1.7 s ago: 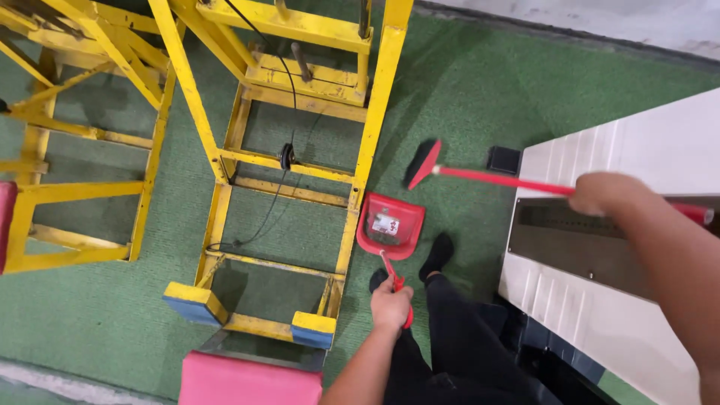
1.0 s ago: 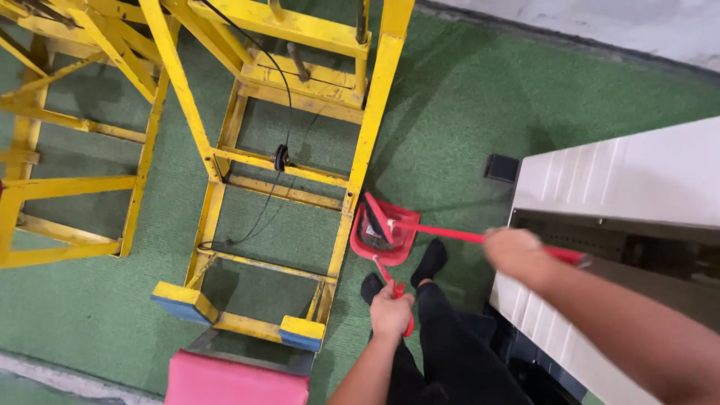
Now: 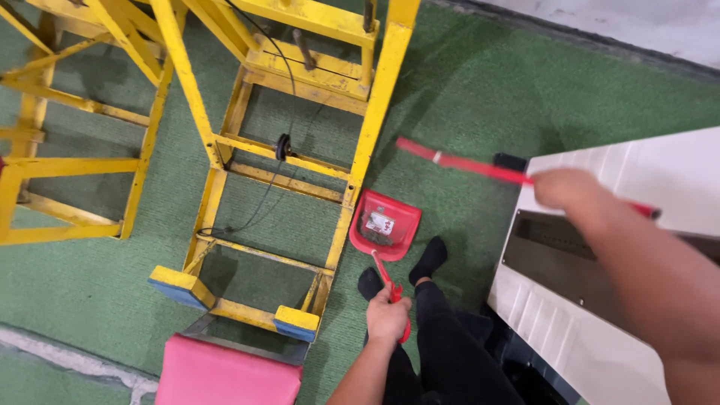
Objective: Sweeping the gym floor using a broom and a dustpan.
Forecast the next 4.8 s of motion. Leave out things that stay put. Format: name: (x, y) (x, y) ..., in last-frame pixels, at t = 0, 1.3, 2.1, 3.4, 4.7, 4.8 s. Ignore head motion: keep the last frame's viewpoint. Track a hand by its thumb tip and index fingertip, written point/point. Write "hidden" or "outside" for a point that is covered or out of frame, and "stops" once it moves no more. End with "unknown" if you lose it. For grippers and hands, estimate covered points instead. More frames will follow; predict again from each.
red broom with black bristles: (506, 175) (480, 169) (467, 166) (452, 211) (567, 111) (570, 97)
red long-handled dustpan: (384, 233) (386, 232) (383, 233) (379, 238) (429, 121) (437, 113)
left hand: (407, 299)/(389, 282) (406, 298)/(396, 282) (406, 300)/(390, 282) (405, 299)/(391, 282) (404, 163)/(396, 152) (416, 139)/(404, 137)
right hand: (542, 190)/(533, 188) (508, 180)/(510, 182) (488, 183)/(492, 182) (470, 230)/(473, 229) (594, 136)/(587, 135) (595, 118)/(588, 116)

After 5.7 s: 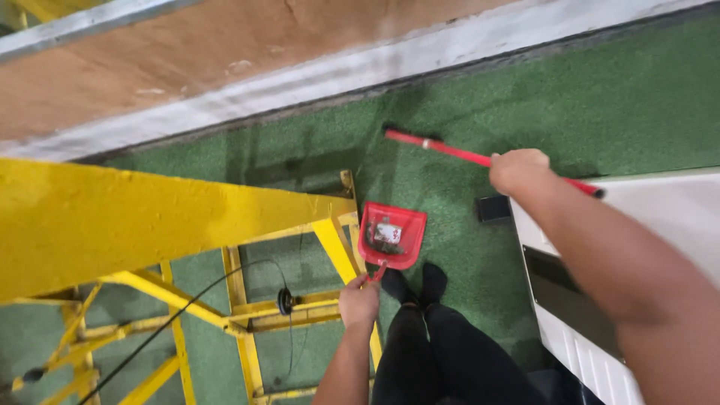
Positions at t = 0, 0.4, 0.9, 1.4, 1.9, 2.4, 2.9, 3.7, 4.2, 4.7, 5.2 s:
red broom with black bristles: (478, 160) (448, 234) (475, 128) (473, 138) (461, 183) (459, 151) (523, 107) (473, 160) (434, 206) (511, 138) (606, 80)
red long-handled dustpan: (390, 240) (388, 242) (388, 232) (391, 221) (389, 221) (389, 222) (392, 222) (386, 225) (385, 228) (402, 222) (429, 92)
left hand: (375, 284)/(364, 279) (380, 279)/(368, 273) (381, 282)/(368, 276) (386, 264)/(373, 262) (392, 260)/(381, 257) (396, 261)/(385, 261) (394, 267)/(383, 266) (390, 262)/(381, 261) (391, 261)/(382, 260) (393, 282)/(382, 278) (405, 162)/(387, 156)
right hand: (490, 165)/(503, 176) (472, 246)/(471, 243) (493, 138)/(495, 137) (506, 134)/(492, 136) (482, 176)/(486, 174) (484, 155)/(485, 152) (552, 108)/(544, 108) (507, 152)/(507, 153) (453, 202)/(456, 198) (566, 161)/(569, 167) (603, 105)/(597, 117)

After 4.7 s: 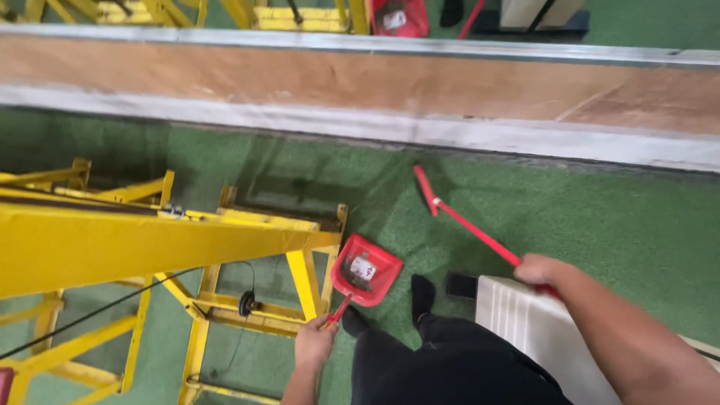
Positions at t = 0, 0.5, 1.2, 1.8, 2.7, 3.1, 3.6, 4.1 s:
red broom with black bristles: (481, 236) (569, 219) (493, 220) (528, 244) (527, 245) (446, 231) (560, 231) (652, 266)
red long-handled dustpan: (364, 276) (417, 180) (431, 150) (427, 135) (425, 126) (428, 130) (460, 140) (565, 139)
left hand: (336, 325)/(330, 318) (377, 230)/(367, 219) (395, 165)/(391, 159) (393, 158)/(393, 151) (400, 142)/(397, 140) (400, 148)/(397, 143) (411, 146)/(415, 141) (515, 150)/(517, 146)
right hand: (520, 274)/(521, 280) (562, 238)/(554, 247) (481, 255)/(480, 251) (536, 295)/(542, 285) (527, 286)/(521, 285) (438, 257)/(442, 252) (554, 274)/(550, 267) (618, 287)/(614, 291)

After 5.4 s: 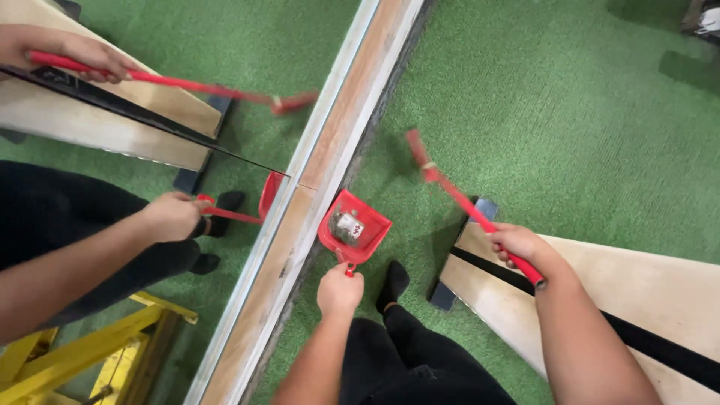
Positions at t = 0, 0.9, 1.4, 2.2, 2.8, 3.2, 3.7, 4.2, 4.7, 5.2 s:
red broom with black bristles: (468, 207) (456, 192) (415, 281) (398, 255) (353, 338) (371, 258) (333, 353) (344, 336) (363, 297) outside
red long-handled dustpan: (353, 231) (343, 234) (323, 266) outside outside outside outside outside outside outside
left hand: (356, 273)/(350, 265) (353, 282)/(346, 272) (332, 319)/(331, 308) outside outside outside outside outside outside outside
right hand: (490, 237)/(482, 227) (460, 230)/(461, 217) (452, 313)/(442, 299) (411, 250)/(411, 255) (398, 334)/(392, 321) (388, 261)/(399, 263) (366, 354)/(364, 337) (367, 349)/(373, 343) (390, 303)/(388, 286) outside/(343, 404)

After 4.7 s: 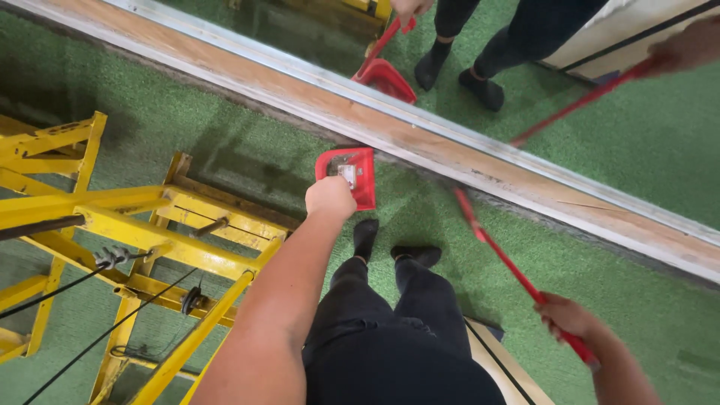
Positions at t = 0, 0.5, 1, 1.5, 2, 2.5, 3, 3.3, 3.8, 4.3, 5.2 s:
red broom with black bristles: (515, 272) (413, 238) (537, 281) (430, 254) (526, 320) (614, 351) (590, 297) (549, 317) (594, 319) (601, 354) outside
red long-handled dustpan: (348, 178) (348, 178) (351, 176) (363, 176) (444, 209) (538, 232) (554, 234) (564, 240) (571, 244) (564, 257) outside
left hand: (345, 198)/(342, 193) (340, 200)/(337, 196) (339, 199)/(336, 196) (339, 189)/(329, 194) (394, 221)/(394, 214) (505, 246)/(500, 243) (538, 250)/(527, 247) (552, 258)/(540, 255) (551, 261)/(542, 256) (536, 261)/(529, 252) (696, 314)/(689, 307)
right hand: (535, 307)/(533, 297) (437, 275)/(432, 271) (543, 308)/(545, 320) (451, 305)/(449, 288) (514, 359)/(513, 358) (603, 378)/(602, 386) (570, 315)/(570, 318) (558, 360)/(554, 337) (566, 336)/(561, 341) (612, 391)/(598, 370) outside

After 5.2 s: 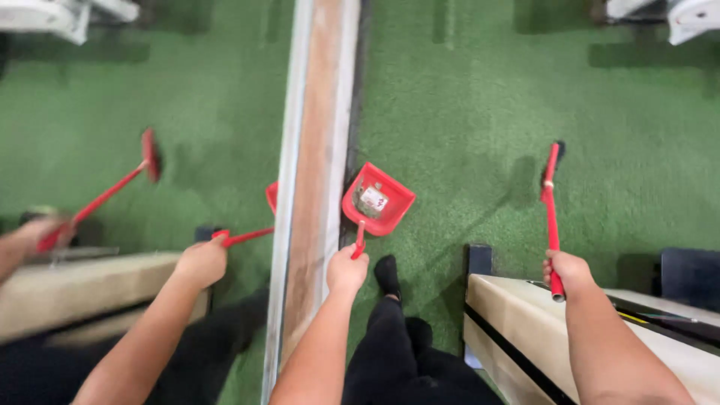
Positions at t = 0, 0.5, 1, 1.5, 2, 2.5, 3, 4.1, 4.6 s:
red broom with black bristles: (552, 225) (471, 233) (518, 180) (650, 139) (508, 140) (577, 139) (628, 209) (456, 115) (562, 101)
red long-handled dustpan: (376, 204) (391, 168) (396, 159) (428, 98) (442, 87) (455, 50) outside outside outside
left hand: (363, 255)/(360, 247) (379, 207)/(376, 202) (369, 182)/(365, 178) (404, 132)/(399, 130) (425, 107)/(417, 110) (410, 63)/(405, 64) outside/(411, 1) outside outside
right hand: (546, 252)/(547, 259) (457, 267)/(463, 269) (550, 211)/(540, 209) (633, 159)/(633, 168) (528, 184)/(526, 165) (618, 196)/(617, 189) (621, 239)/(623, 256) (444, 141)/(457, 141) (555, 148)/(548, 152)

